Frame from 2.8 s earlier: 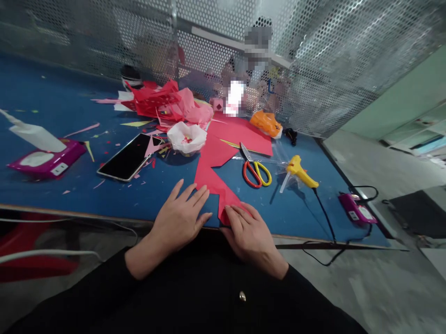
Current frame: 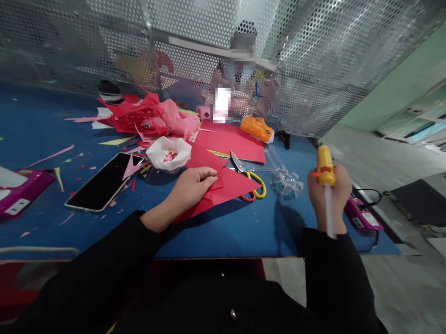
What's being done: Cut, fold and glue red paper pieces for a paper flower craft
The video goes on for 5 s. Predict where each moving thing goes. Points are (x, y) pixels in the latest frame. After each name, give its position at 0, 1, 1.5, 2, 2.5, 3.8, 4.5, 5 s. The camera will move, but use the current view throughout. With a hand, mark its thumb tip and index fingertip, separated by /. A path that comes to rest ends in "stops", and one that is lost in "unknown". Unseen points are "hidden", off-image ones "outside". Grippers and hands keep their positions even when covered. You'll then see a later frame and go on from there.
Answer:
folded red paper piece: (217, 189) (230, 184) (224, 184) (220, 184) (219, 186) (218, 187) (219, 185) (222, 182)
yellow hot glue gun: (325, 167) (265, 172) (260, 188) (247, 190) (245, 191) (244, 191) (246, 191) (275, 166)
left hand: (217, 178)/(222, 180) (229, 182)/(225, 173) (217, 176)/(218, 173) (219, 173)/(222, 174) (220, 175)/(225, 176) (220, 174)/(225, 176) (219, 173)/(223, 174) (217, 173)/(217, 172)
right hand: (308, 173)/(313, 172) (252, 176)/(249, 173) (244, 187)/(246, 182) (233, 194)/(244, 195) (229, 196)/(244, 198) (228, 196)/(245, 198) (231, 194)/(247, 198) (263, 174)/(267, 172)

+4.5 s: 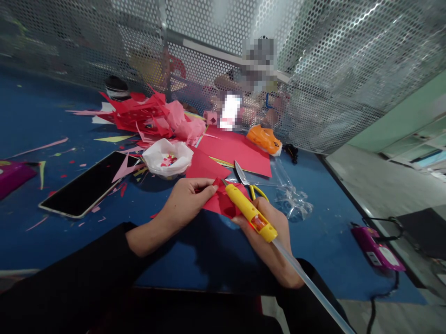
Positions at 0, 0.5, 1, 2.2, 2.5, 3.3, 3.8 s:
folded red paper piece: (219, 199) (223, 196) (224, 199) (230, 215) (229, 214) (219, 222) (218, 226)
yellow hot glue gun: (250, 212) (285, 185) (301, 193) (309, 204) stops
left hand: (220, 186)/(225, 187) (219, 186)/(218, 184) (218, 187)/(221, 186) (229, 202)/(223, 211) (227, 201)/(222, 210) (225, 199)/(221, 210) (228, 203)/(217, 216)
right hand: (232, 212)/(250, 219) (271, 192)/(275, 190) (310, 204)/(304, 200) (239, 191)/(236, 186) (228, 205)/(232, 190) (220, 213)/(223, 192) (218, 219)/(220, 196)

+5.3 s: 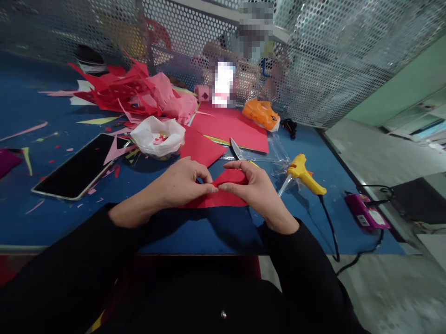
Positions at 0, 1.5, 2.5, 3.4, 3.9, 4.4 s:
folded red paper piece: (219, 195) (220, 194) (222, 196) (219, 194) (210, 184) (209, 182)
yellow hot glue gun: (304, 173) (304, 173) (304, 173) (304, 173) (297, 169) (328, 153)
left hand: (217, 188)/(205, 195) (218, 188)/(208, 196) (222, 186)/(215, 192) (214, 181)/(218, 177) (214, 167)/(214, 161) (215, 163)/(215, 162)
right hand: (219, 184)/(223, 169) (221, 185)/(226, 175) (224, 180)/(229, 174) (239, 170)/(237, 166) (303, 181)/(300, 178) (309, 167)/(310, 159)

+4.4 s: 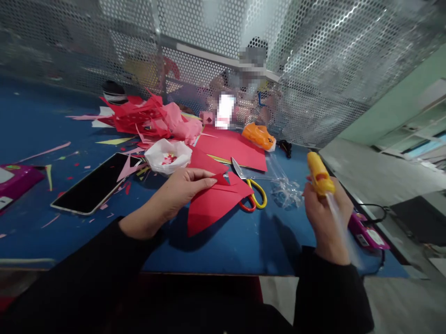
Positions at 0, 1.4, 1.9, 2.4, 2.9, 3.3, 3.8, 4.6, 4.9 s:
yellow hot glue gun: (320, 174) (244, 201) (246, 202) (246, 202) (246, 202) (246, 202) (246, 202) (245, 202) (256, 200)
right hand: (305, 186)/(305, 179) (234, 209)/(240, 208) (232, 210)/(240, 209) (234, 208)/(240, 209) (235, 207)/(240, 210) (235, 207)/(241, 210) (235, 208)/(241, 211) (233, 209)/(241, 211) (242, 209)/(238, 209)

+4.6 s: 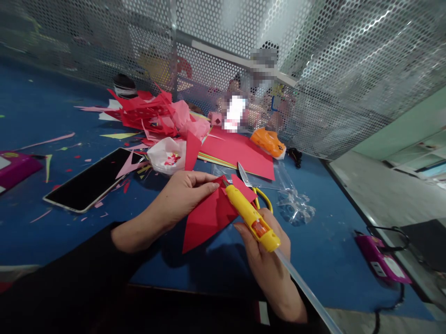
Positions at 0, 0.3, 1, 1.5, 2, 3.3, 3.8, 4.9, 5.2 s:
folded red paper piece: (213, 210) (213, 208) (220, 203) (220, 196) (224, 198) (222, 200) (224, 183) (228, 204) (227, 204)
yellow hot glue gun: (252, 216) (265, 215) (304, 197) (309, 206) stops
left hand: (223, 185)/(226, 182) (223, 185)/(225, 183) (228, 187)/(226, 184) (222, 181)/(223, 166) (224, 186)/(226, 172) (232, 191)/(224, 191) (232, 191)/(222, 193) (227, 188)/(216, 202) (226, 187)/(214, 201)
right hand: (238, 223)/(247, 225) (248, 224)/(243, 223) (307, 205)/(303, 202) (256, 185)/(258, 176) (235, 178)/(240, 175) (214, 197)/(222, 185) (212, 200)/(218, 190) (224, 190)/(227, 187) (224, 190)/(226, 185)

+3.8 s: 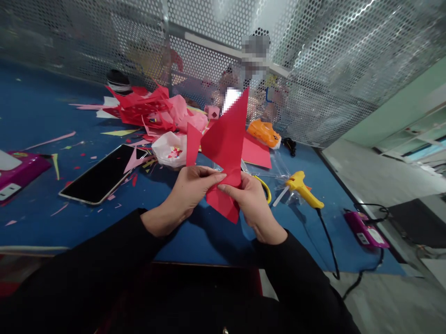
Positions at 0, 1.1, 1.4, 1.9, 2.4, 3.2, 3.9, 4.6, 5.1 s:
folded red paper piece: (226, 170) (231, 188) (230, 188) (232, 183) (233, 185) (230, 182) (229, 182) (209, 218) (219, 218)
left hand: (235, 175)/(225, 179) (229, 174)/(221, 187) (229, 173)/(219, 186) (232, 174)/(221, 186) (235, 185)/(218, 193) (234, 184)/(217, 190) (230, 177)/(224, 180) (202, 203)/(204, 201) (211, 244)/(217, 221)
right hand: (217, 185)/(222, 177) (227, 176)/(229, 173) (228, 175)/(229, 172) (237, 167)/(237, 171) (236, 169)/(239, 169) (239, 167)/(239, 169) (240, 167)/(245, 173) (256, 227)/(268, 207) (237, 228)/(229, 220)

